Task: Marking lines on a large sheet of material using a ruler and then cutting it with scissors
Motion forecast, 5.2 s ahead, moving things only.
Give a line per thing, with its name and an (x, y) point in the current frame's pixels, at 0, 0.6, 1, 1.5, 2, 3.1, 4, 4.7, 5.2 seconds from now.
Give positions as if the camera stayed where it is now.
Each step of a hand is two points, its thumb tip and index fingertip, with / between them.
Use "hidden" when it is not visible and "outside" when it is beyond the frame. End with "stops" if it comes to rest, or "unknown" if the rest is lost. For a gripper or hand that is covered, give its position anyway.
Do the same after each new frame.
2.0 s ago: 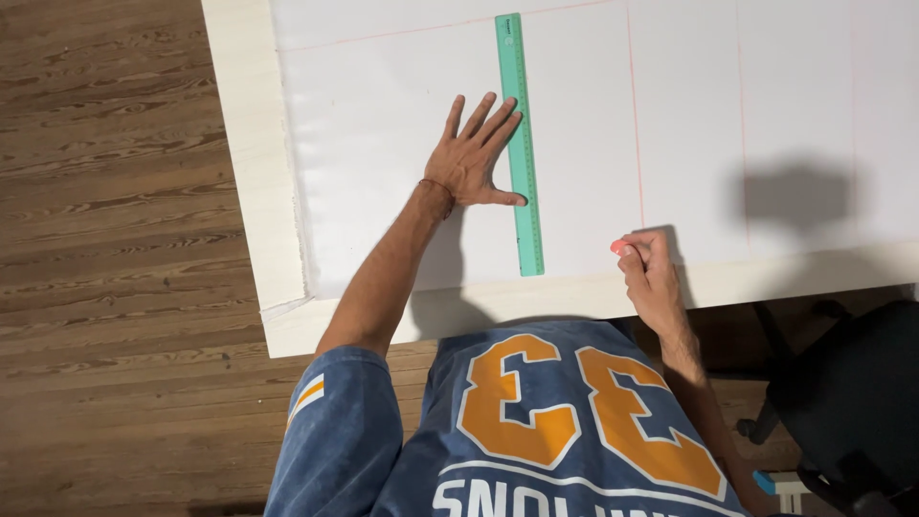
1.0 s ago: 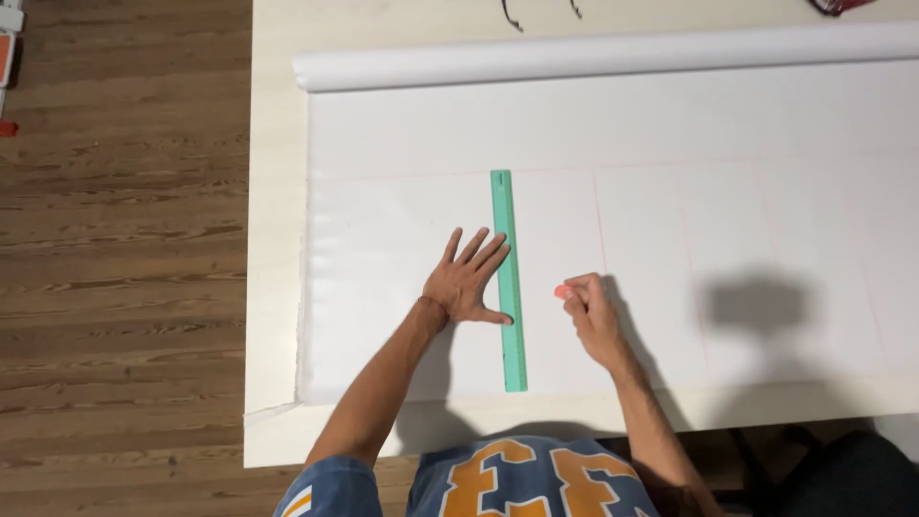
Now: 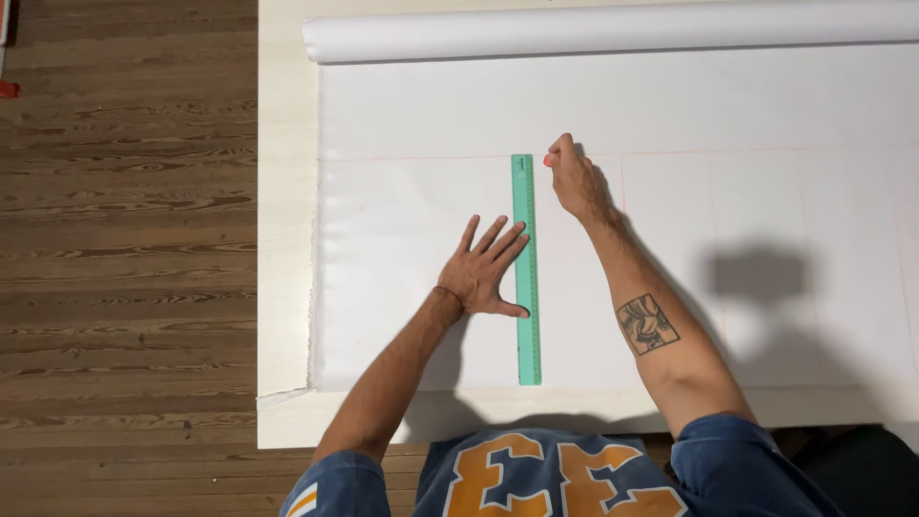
green plastic ruler: (527, 269) (524, 264) (523, 258) (519, 263) (438, 270) stops
red tailor's chalk: (549, 159) (573, 225) (591, 272) (614, 336) (636, 339) (552, 320) (563, 316) stops
left hand: (530, 320)/(528, 236) (528, 319)/(525, 234) (527, 317)/(525, 232) (525, 319)/(521, 234) (441, 326)/(438, 241) stops
right hand: (550, 155)/(552, 151) (543, 146)/(541, 149) (535, 283)/(545, 286) (625, 338)/(621, 327) (645, 339)/(640, 328) (566, 320)/(558, 316) (567, 320)/(570, 314) stops

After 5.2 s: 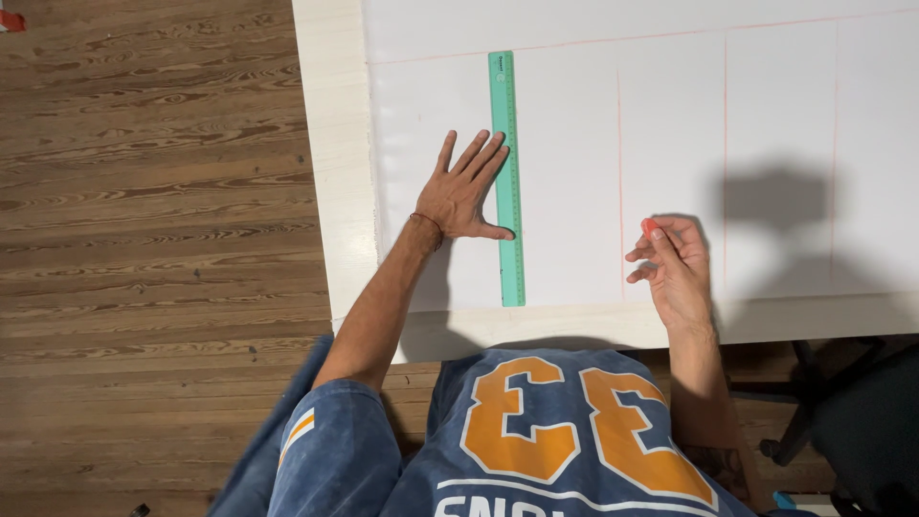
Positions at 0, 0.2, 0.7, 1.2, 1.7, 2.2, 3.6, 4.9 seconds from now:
green plastic ruler: (508, 180) (508, 178) (508, 176) (506, 174) (507, 174) (507, 178) (432, 166) (410, 183)
red tailor's chalk: (649, 225) (648, 225) (646, 225) (645, 224) (603, 159) (524, 48) (602, 297) (576, 275)
left hand: (519, 240)/(509, 148) (519, 237)/(509, 146) (520, 239)/(510, 148) (520, 239)/(508, 147) (519, 240)/(508, 147) (516, 241)/(505, 147) (442, 232)/(433, 138) (422, 247)/(411, 153)
right hand: (657, 229)/(657, 222) (656, 229)/(656, 222) (653, 229)/(655, 221) (654, 228)/(654, 220) (610, 158)/(614, 150) (530, 43)/(524, 46) (608, 297)/(600, 290) (581, 274)/(573, 268)

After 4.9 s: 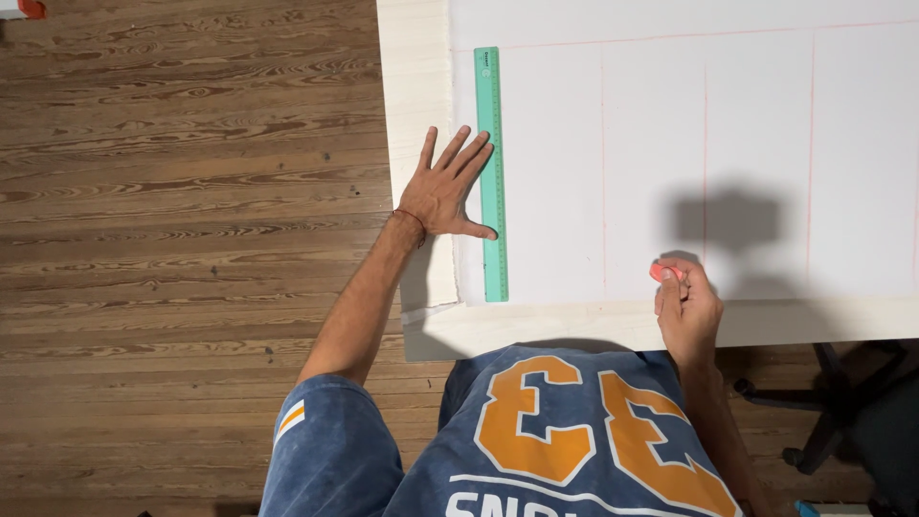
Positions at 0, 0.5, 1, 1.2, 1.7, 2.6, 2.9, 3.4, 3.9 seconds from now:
red tailor's chalk: (663, 271) (660, 269) (657, 269) (655, 268) (660, 260) (516, 65) (505, 47) (503, 49) hidden
right hand: (670, 271)/(659, 265) (666, 268)/(655, 262) (664, 269)/(654, 263) (662, 268)/(652, 261) (667, 260)/(657, 253) (523, 62)/(513, 62) (511, 43)/(505, 46) (509, 41)/(506, 51) (506, 310)/(512, 312)

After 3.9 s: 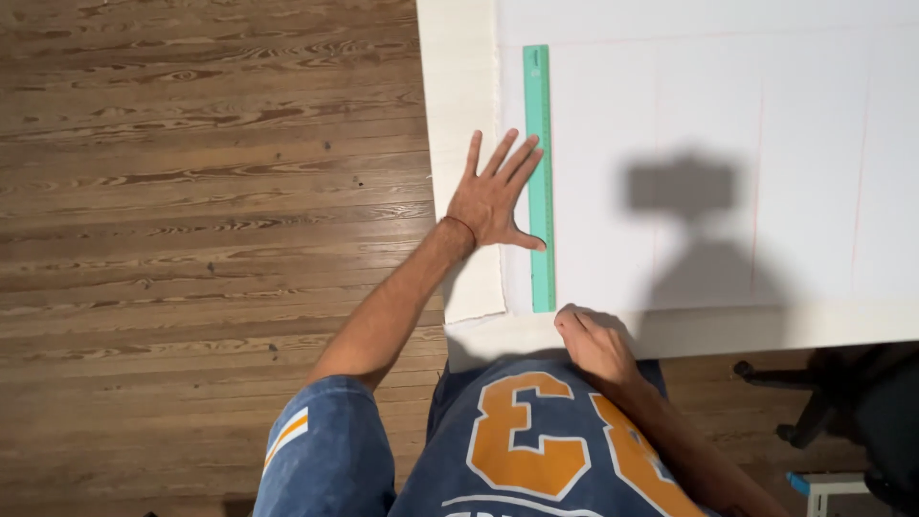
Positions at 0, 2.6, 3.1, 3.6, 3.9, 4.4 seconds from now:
green plastic ruler: (540, 178) (449, 435) (480, 432) (502, 441) (646, 396) outside
red tailor's chalk: hidden hidden hidden (707, 279) (786, 281) hidden
left hand: (549, 253)/(541, 151) (486, 458)/(469, 458) (511, 472)/(490, 467) (552, 480)/(528, 473) (686, 457)/(652, 443) outside

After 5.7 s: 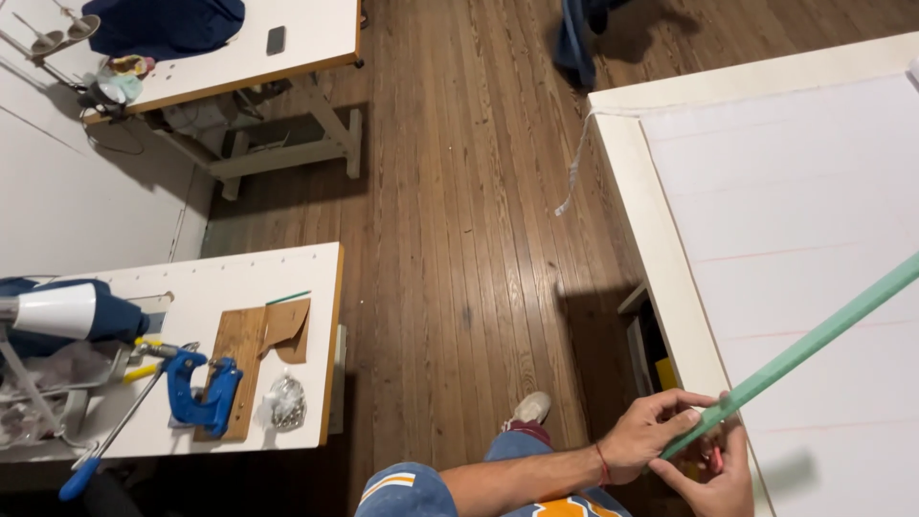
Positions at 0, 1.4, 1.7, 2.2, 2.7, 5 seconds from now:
green plastic ruler: (804, 349) (621, 348) (764, 476) outside outside hidden
left hand: (698, 412)/(713, 405) (522, 417)/(542, 415) (615, 491)/(640, 503) outside outside unknown
right hand: (656, 460)/(722, 393) (688, 459)/(744, 507) outside outside outside unknown

